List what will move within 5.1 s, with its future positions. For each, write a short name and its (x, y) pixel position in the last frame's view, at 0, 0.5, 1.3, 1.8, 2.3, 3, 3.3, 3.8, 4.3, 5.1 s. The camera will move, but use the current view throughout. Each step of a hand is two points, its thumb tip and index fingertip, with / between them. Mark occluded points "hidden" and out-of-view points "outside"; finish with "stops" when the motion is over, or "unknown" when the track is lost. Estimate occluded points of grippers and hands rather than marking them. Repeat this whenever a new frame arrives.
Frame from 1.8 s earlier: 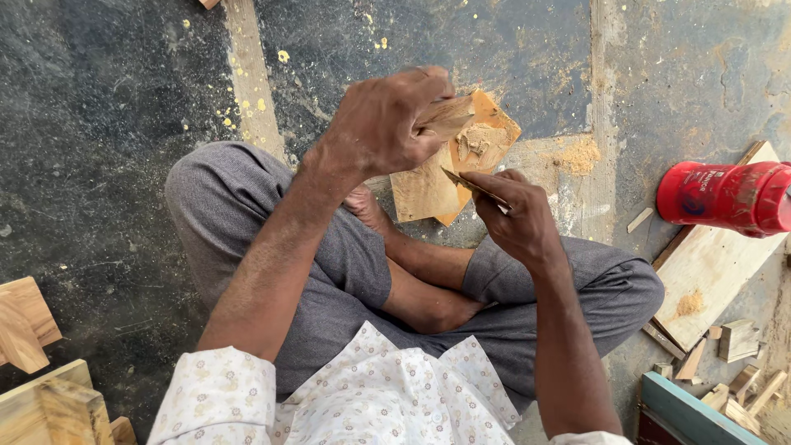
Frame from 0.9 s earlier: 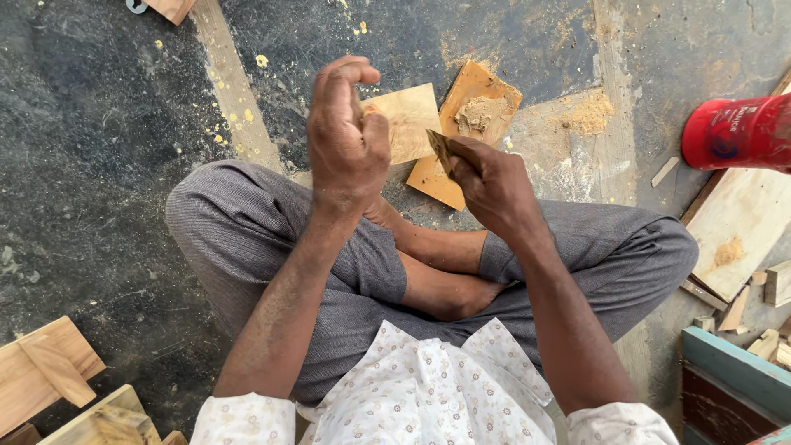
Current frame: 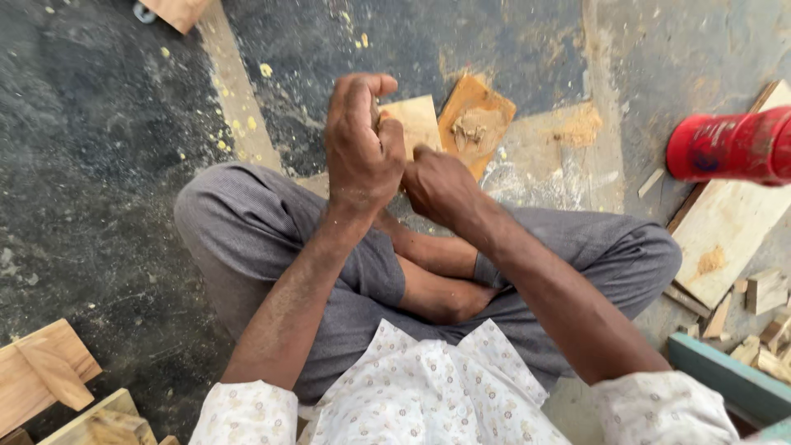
L-shaped wooden shelf: (399, 126) (404, 129) (409, 141) (406, 130) (411, 133) (410, 129) stops
flat metal putty scraper: hidden hidden (440, 178) (466, 157) (488, 138) (445, 156) (437, 111) (448, 156) (406, 185) (420, 123)
left hand: (380, 119)/(386, 88) (384, 122)/(388, 92) (387, 126)/(397, 100) (381, 117)/(388, 96) (383, 121)/(390, 98) (382, 115)/(390, 95) (383, 118)/(389, 96) (371, 121)/(376, 101) (376, 117)/(382, 97) (378, 115)/(380, 96)
right hand: (413, 183)/(410, 181) (419, 187)/(410, 185) (456, 189)/(443, 181) (444, 190)/(423, 182) (497, 147)/(488, 138) (455, 176)/(440, 158) (457, 119)/(439, 118) (462, 173)/(446, 158) (420, 182)/(415, 177) (436, 127)/(424, 124)

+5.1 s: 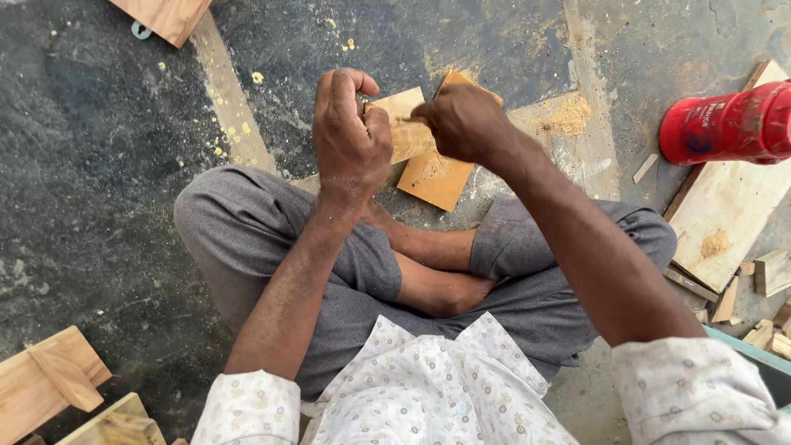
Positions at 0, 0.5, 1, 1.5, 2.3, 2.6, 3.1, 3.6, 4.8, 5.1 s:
L-shaped wooden shelf: (392, 124) (396, 120) (396, 111) (400, 134) (401, 118) (387, 126) (360, 133) (335, 139) (350, 134) (358, 142)
flat metal putty scraper: (412, 120) (430, 163) hidden hidden hidden (461, 137) (442, 125) (496, 159) (522, 155) (524, 152)
left hand: (366, 111)/(366, 91) (367, 109)/(368, 93) (371, 107)/(372, 91) (374, 109)/(372, 92) (372, 107)/(372, 93) (351, 108)/(349, 93) (311, 124)/(310, 103) (241, 112)/(253, 97) (253, 137)/(285, 129) (275, 146)/(297, 142)
right hand: (427, 123)/(416, 120) (447, 169)/(424, 163) (426, 156)/(412, 154) (409, 121)/(409, 125) (441, 147)/(421, 152) (470, 145)/(458, 130) (448, 134)/(435, 123) (512, 160)/(503, 140) (537, 156)/(534, 131) (537, 151)/(535, 124)

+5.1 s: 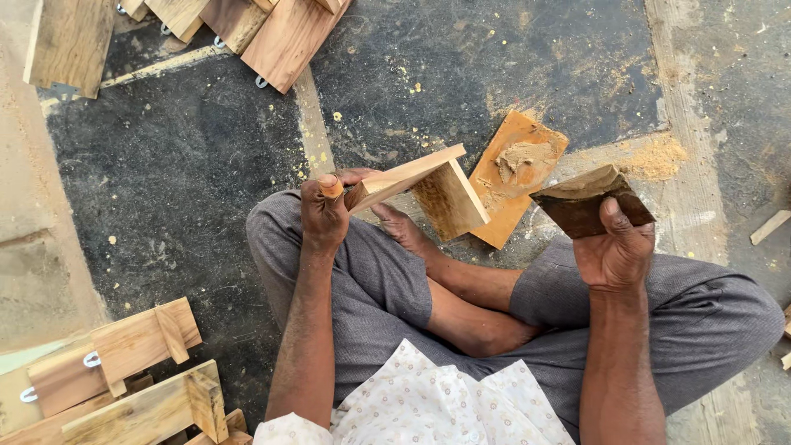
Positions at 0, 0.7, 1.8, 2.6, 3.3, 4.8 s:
L-shaped wooden shelf: (414, 182) (387, 150) (439, 111) (437, 148) (449, 138) (465, 130)
flat metal putty scraper: (591, 204) (586, 199) (582, 194) (586, 193) (468, 103) (448, 101)
left hand: (336, 182)/(361, 179) (272, 151)/(322, 124) (436, 121)/(435, 92) (379, 114)/(423, 136) (393, 88)/(434, 119) (419, 70)/(458, 103)
right hand: (605, 204)/(607, 174) (601, 201)/(608, 178) (600, 193)/(592, 167) (603, 192)/(600, 167) (480, 138)/(453, 114) (479, 133)/(438, 119)

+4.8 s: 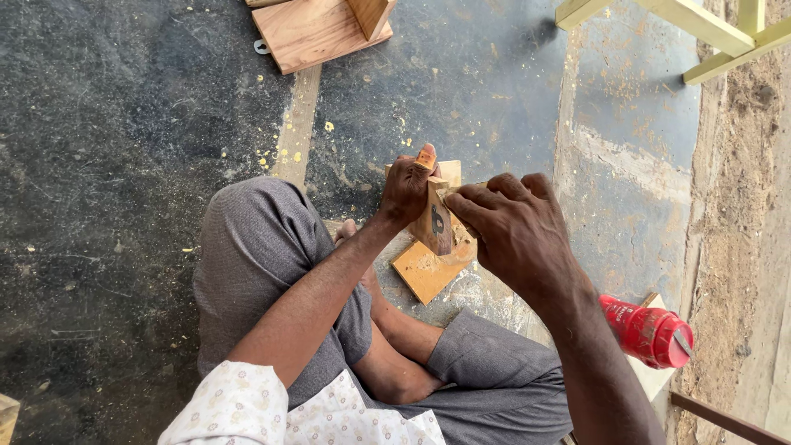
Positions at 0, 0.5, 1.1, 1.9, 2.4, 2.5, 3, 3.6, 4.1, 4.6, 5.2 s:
L-shaped wooden shelf: (433, 210) (433, 210) (436, 212) (439, 221) (429, 258) (431, 254) (437, 239) (436, 237) (440, 236) (430, 252) (407, 213)
flat metal putty scraper: (460, 194) (463, 189) (459, 192) (488, 253) (464, 250) (473, 271) (471, 247) (479, 243) (464, 287) (467, 249) (570, 319)
left hand: (426, 153)/(428, 186) (425, 153)/(428, 186) (428, 152)/(432, 186) (441, 168)/(441, 200) (444, 208)/(468, 186) (447, 206)/(470, 186) (436, 186)/(463, 168) (434, 185)/(461, 169) (436, 183)/(461, 167) (443, 203)/(467, 183) (368, 119)/(428, 131)
right hand: (472, 226)/(447, 202) (476, 214)/(453, 191) (470, 225)/(448, 196) (500, 266)/(471, 254) (476, 252)/(456, 241) (481, 268)/(462, 254) (469, 274)/(464, 249) (461, 276)/(457, 247) (477, 305)/(450, 277) (477, 251)/(457, 242) (591, 329)/(594, 306)

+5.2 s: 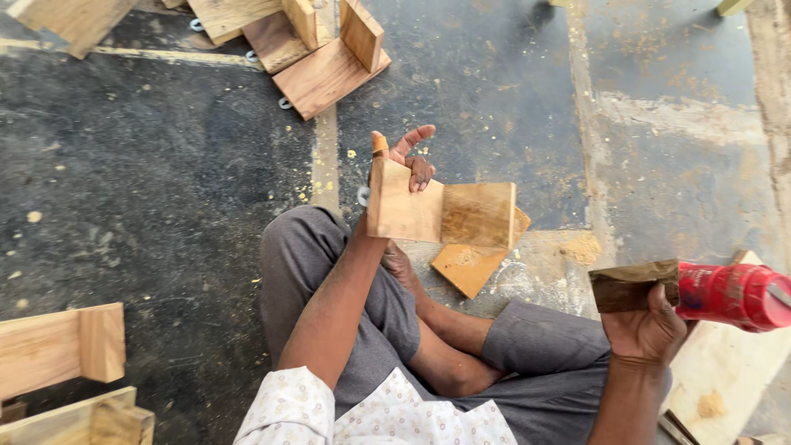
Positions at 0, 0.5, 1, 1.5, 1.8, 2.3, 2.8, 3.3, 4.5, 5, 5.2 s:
L-shaped wooden shelf: (433, 210) (424, 226) (408, 234) (400, 229) (382, 220) (379, 227) (398, 232) (407, 226) (405, 224) (399, 229) (398, 230)
flat metal putty scraper: (633, 286) (553, 287) (545, 293) (500, 276) (486, 283) (451, 223) (443, 232) hidden (474, 225) (459, 236) (477, 221)
left hand: (376, 134)/(436, 130) (383, 150)/(418, 151) (348, 171)/(387, 174) (332, 168)/(365, 181) (332, 160)/(321, 177) (365, 189)/(322, 177) (376, 195)/(335, 178) (388, 196)/(349, 179) (386, 195)/(347, 177) (377, 197)/(340, 180) (378, 195)/(340, 179)
right hand: (659, 292)/(658, 267) (573, 284)/(573, 262) (562, 292)/(558, 270) (511, 272)/(512, 258) (495, 274)/(497, 263) (449, 232)/(458, 216) (442, 242)/(452, 223) (463, 230)/(449, 216) (478, 231)/(487, 214) (463, 248)/(464, 233) (482, 234)/(480, 222)

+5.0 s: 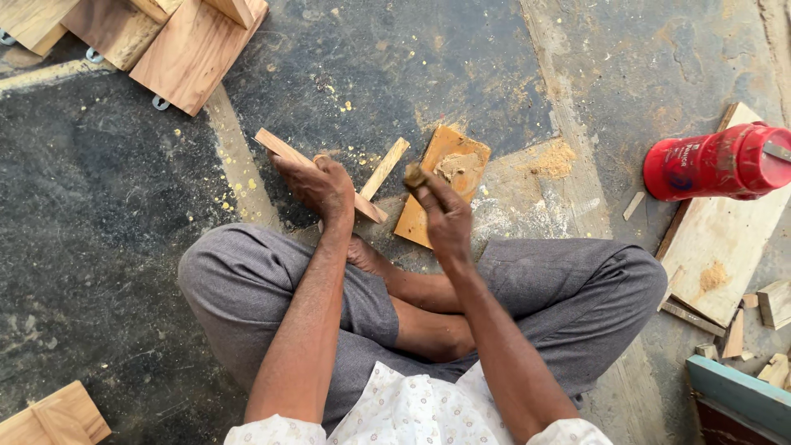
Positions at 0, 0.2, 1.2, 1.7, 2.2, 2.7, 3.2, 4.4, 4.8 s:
L-shaped wooden shelf: (351, 185) (351, 187) (363, 169) (363, 168) (369, 164) (361, 157) (366, 142) (348, 141) (292, 128)
flat metal putty scraper: (414, 178) (430, 154) (430, 129) (403, 126) (436, 112) (420, 131) (501, 123) (485, 189) (494, 223)
left hand: (315, 158)/(266, 152) (315, 156)/(266, 151) (330, 145)/(278, 139) (309, 135)/(281, 133) (314, 135)/(286, 131) (319, 130)/(288, 127) (354, 130)/(300, 112) (352, 123)/(338, 103) (240, 125)/(268, 96)
right hand: (422, 190)/(419, 173) (439, 168)/(434, 155) (442, 131)/(428, 134) (381, 109)/(379, 121) (458, 108)/(444, 117) (437, 134)/(423, 143) (500, 116)/(491, 99) (496, 195)/(473, 190) (504, 220)/(503, 197)

